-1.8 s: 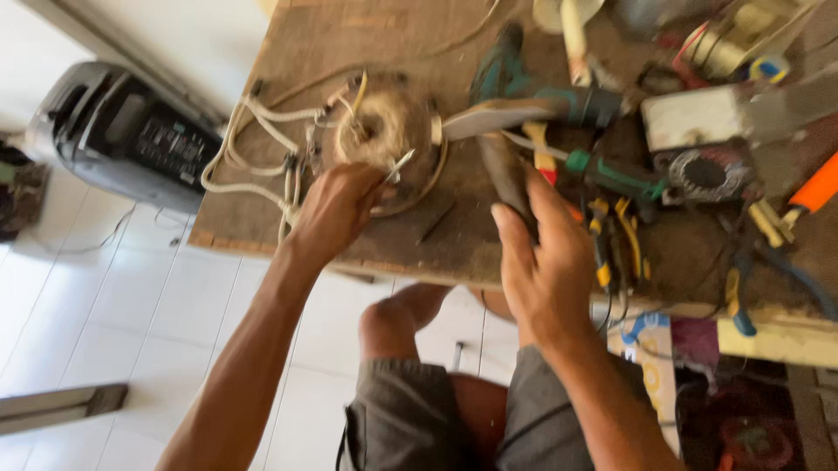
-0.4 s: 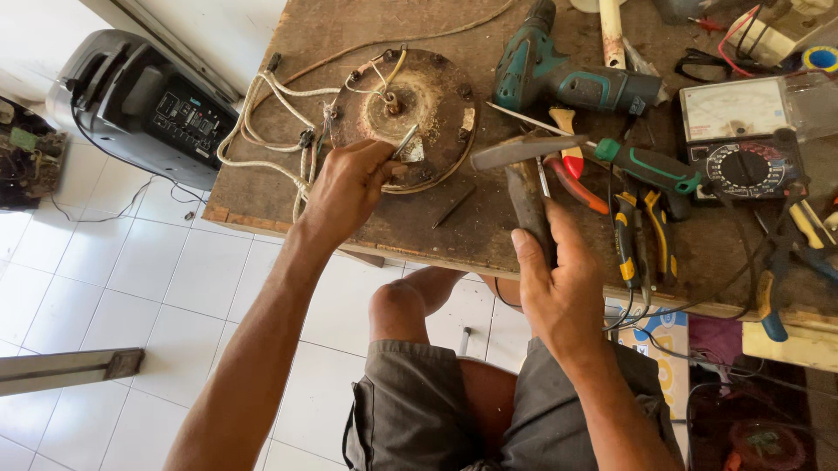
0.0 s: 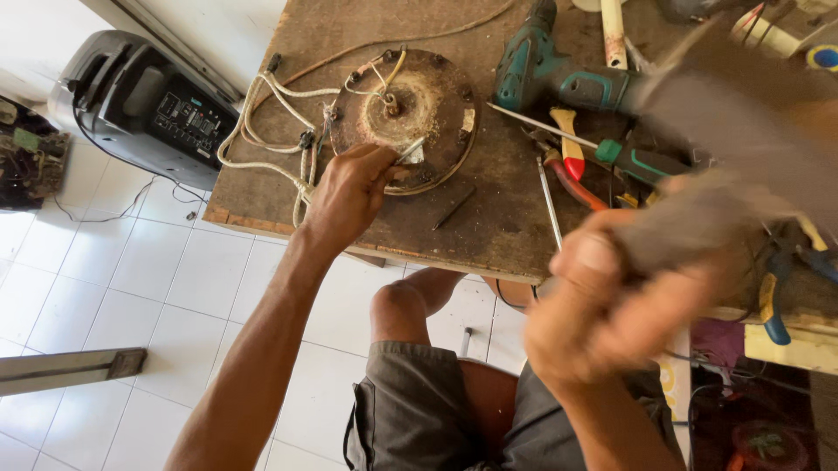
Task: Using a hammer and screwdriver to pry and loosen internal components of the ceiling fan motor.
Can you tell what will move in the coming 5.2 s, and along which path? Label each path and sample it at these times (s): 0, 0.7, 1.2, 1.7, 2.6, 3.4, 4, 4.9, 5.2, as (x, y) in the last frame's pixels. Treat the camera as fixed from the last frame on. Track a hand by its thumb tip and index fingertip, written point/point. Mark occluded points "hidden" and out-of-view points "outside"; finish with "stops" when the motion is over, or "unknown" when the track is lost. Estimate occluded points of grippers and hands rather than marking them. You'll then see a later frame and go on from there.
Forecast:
round rusty ceiling fan motor: (402, 120) (402, 120) (402, 120) (393, 121) (394, 128) (381, 129) (382, 115) (397, 97) (397, 94)
hammer with wooden handle: (687, 216) (526, 215) (511, 211) (535, 210) stops
green and black handled screwdriver: (610, 152) (610, 152) (610, 152) (610, 152) (610, 152) (577, 256) (526, 307) (527, 300) (525, 299)
short steel punch: (406, 153) (301, 154) (331, 172) (324, 185) stops
left hand: (403, 172)/(381, 190) (326, 168)/(333, 179) (355, 191)/(339, 181) (369, 138)/(339, 136) (384, 163)/(351, 182) (382, 147)/(340, 160) (404, 157)/(333, 136) (423, 144)/(354, 95) (413, 124)/(353, 88)
right hand: (569, 221)/(569, 261) (534, 239)/(541, 197) (524, 222)/(523, 184) (425, 276)/(425, 240) (625, 195)/(662, 142) (604, 300)/(606, 266) (552, 345)/(551, 314) (552, 341)/(554, 309) (548, 340)/(550, 310)

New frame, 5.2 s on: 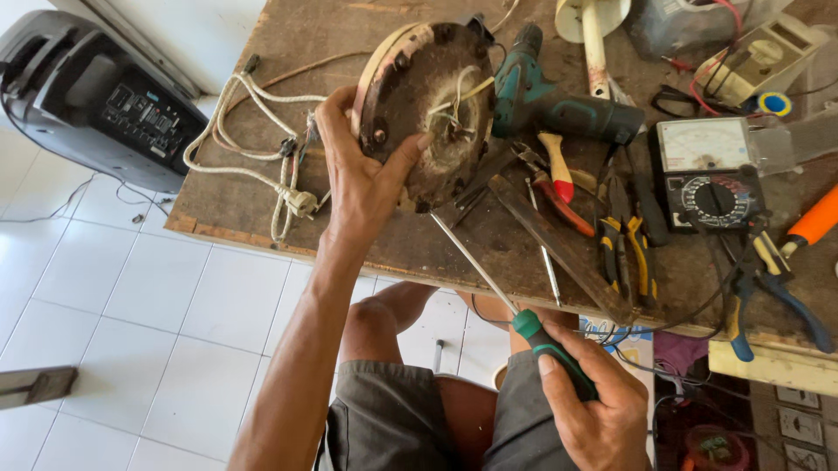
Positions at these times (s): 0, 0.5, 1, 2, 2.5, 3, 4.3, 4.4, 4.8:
round rusty ceiling fan motor: (424, 115) (423, 117) (441, 122) (429, 120) (388, 117) (384, 156) stops
hammer with wooden handle: (542, 232) (542, 232) (542, 232) (542, 232) (542, 232) (542, 232) (495, 237) stops
green and black handled screwdriver: (528, 323) (532, 317) (512, 316) (506, 299) (574, 275) (599, 188) stops
left hand: (423, 143)/(362, 102) (425, 137)/(362, 99) (422, 128)/(398, 118) (387, 120)/(380, 116) (332, 120)/(342, 131) (334, 173)/(349, 195) (343, 182)/(312, 177) (348, 180)/(313, 174) (341, 187)/(310, 179)
right hand: (550, 364)/(550, 334) (556, 358)/(546, 321) (512, 343)/(501, 331) (506, 324)/(510, 288) (575, 307)/(583, 261) (599, 224)/(610, 204) (498, 257)/(481, 273) (494, 263)/(482, 279) (500, 262)/(482, 282)

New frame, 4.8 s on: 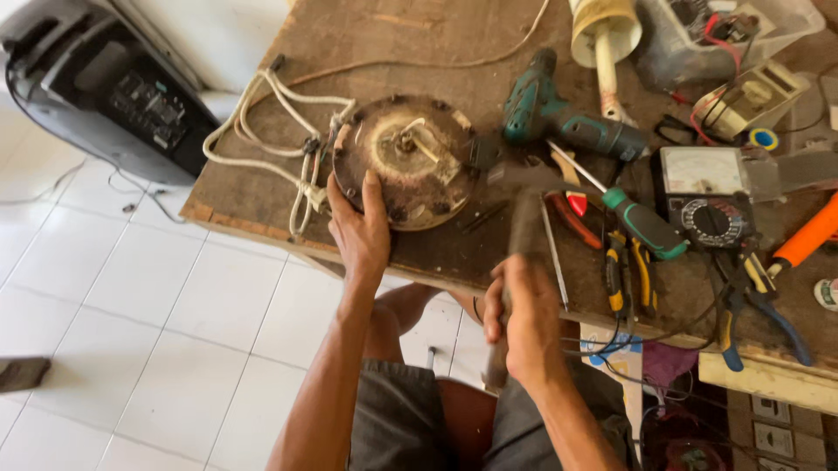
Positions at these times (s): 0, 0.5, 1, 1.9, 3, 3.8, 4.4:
round rusty ceiling fan motor: (405, 162) (407, 165) (407, 168) (408, 168) (413, 175) (434, 170) (433, 164)
hammer with wooden handle: (520, 246) (526, 253) (491, 265) (526, 231) (514, 276) (501, 315) (565, 311)
left hand: (369, 186)/(335, 177) (370, 188)/(335, 184) (368, 190)/(338, 184) (395, 185)/(348, 186) (403, 173)/(354, 143) (438, 158)/(395, 98) (443, 150)/(395, 91)
right hand: (517, 267)/(498, 285) (521, 274)/(503, 293) (484, 293)/(480, 324) (516, 253)/(528, 248) (503, 275)/(506, 295) (478, 318)/(479, 339) (552, 306)/(530, 322)

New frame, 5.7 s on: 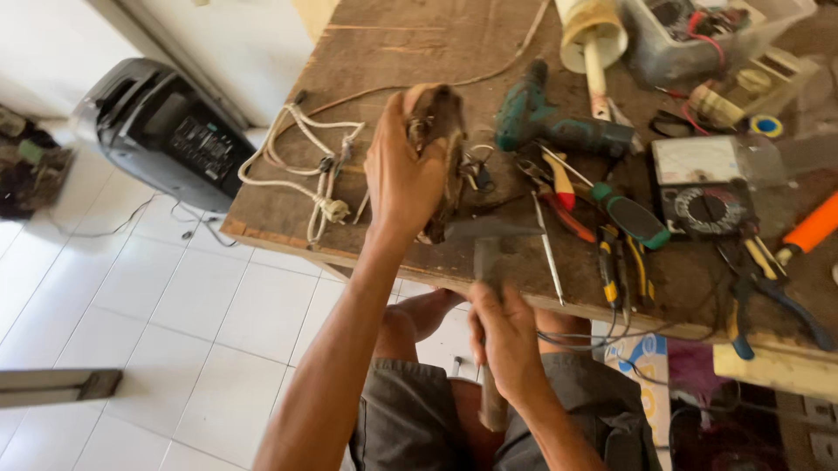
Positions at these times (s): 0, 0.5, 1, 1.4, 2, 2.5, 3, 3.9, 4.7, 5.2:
round rusty ceiling fan motor: (427, 162) (424, 161) (426, 159) (427, 159) (432, 150) (433, 155) (422, 152) (393, 160) (418, 172) (403, 173)
hammer with wooden handle: (488, 288) (503, 289) (516, 282) (478, 287) (528, 295) (493, 301) (455, 288) (544, 258) (536, 217) (536, 217)
green and black handled screwdriver: (601, 194) (601, 194) (601, 194) (601, 194) (601, 194) (601, 194) (601, 194) (601, 194) (601, 194) (627, 179)
left hand: (437, 153)/(398, 103) (437, 157)/(400, 105) (438, 151)/(400, 103) (435, 151)/(392, 101) (434, 149)/(396, 104) (433, 147)/(396, 103) (423, 144)/(381, 102) (387, 142)/(363, 143) (385, 192)/(373, 203) (420, 223)/(353, 195)
right hand: (486, 295)/(480, 313) (500, 297)/(496, 313) (500, 290)/(488, 316) (477, 292)/(468, 312) (507, 288)/(492, 312) (499, 291)/(491, 309) (471, 289)/(460, 319) (536, 279)/(550, 259) (566, 254)/(581, 222) (668, 216)/(687, 184)

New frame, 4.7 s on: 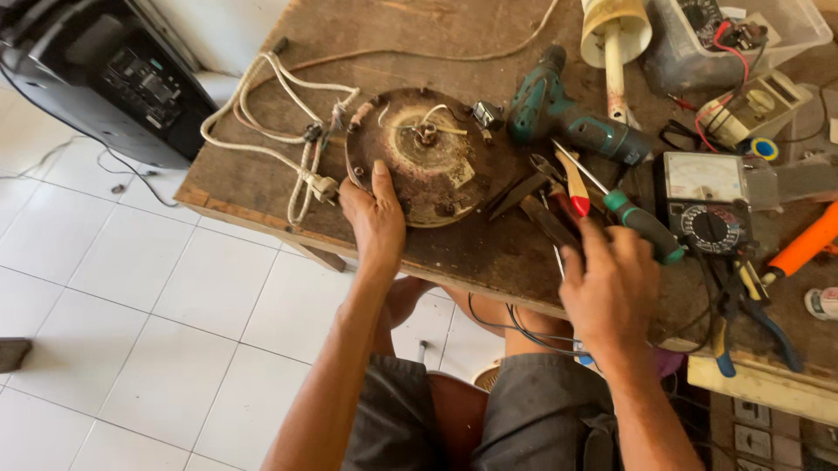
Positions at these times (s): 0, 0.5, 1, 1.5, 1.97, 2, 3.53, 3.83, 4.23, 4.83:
green and black handled screwdriver: (617, 201) (637, 187) (648, 190) (488, 179) (471, 174) (470, 174) (427, 117) (459, 146) (510, 174) (693, 203)
left hand: (380, 176)/(362, 187) (425, 220)/(349, 180) (460, 232)/(452, 214) (458, 232)/(453, 218) (456, 227)/(455, 219) (457, 227)/(455, 218) (454, 230)/(449, 224) (455, 238)/(445, 228) (453, 241)/(445, 223) (402, 210)/(353, 192)
right hand: (570, 261)/(590, 229) (671, 230)/(693, 199) (787, 146)/(769, 111) (614, 107)/(560, 119) (563, 95)/(542, 103) (559, 94)/(539, 103) (525, 210)/(490, 233) (523, 114)/(484, 163) (636, 98)/(568, 126) (778, 218)/(794, 218)

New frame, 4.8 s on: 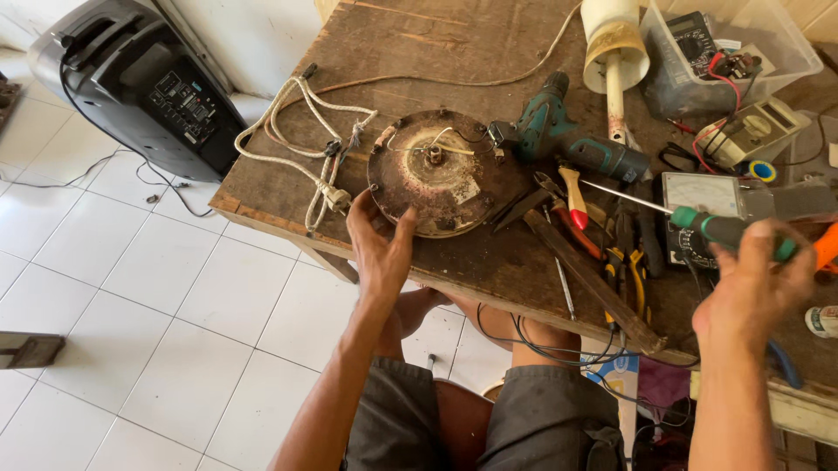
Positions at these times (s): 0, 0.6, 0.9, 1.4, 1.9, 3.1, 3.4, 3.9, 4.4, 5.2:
round rusty ceiling fan motor: (439, 174) (437, 175) (435, 170) (434, 169) (433, 168) (450, 144) (441, 168) (441, 171) (442, 171) (445, 164)
hammer with wooden handle: (579, 266) (579, 266) (579, 266) (579, 266) (579, 266) (579, 266) (579, 266) (579, 266) (573, 262) (590, 237)
green and black handled screwdriver: (685, 217) (654, 247) (726, 236) (517, 198) (476, 191) (427, 166) (587, 173) (697, 233) (654, 247) (654, 247)
left hand: (410, 217)/(367, 200) (421, 211)/(367, 188) (466, 234)/(447, 203) (458, 239)/(451, 227) (457, 235)/(454, 227) (451, 244)/(403, 201) (453, 244)/(449, 230) (435, 233)/(410, 202) (431, 203)/(396, 211) (455, 179)/(405, 141)
right hand: (765, 232)/(780, 233) (670, 287)/(694, 258) (792, 258)/(818, 237) (632, 150)/(575, 164) (532, 129)/(512, 140) (427, 152)/(394, 169) (699, 105)/(643, 105) (764, 254)/(770, 256) (574, 287)/(599, 269) (585, 284)/(587, 276)

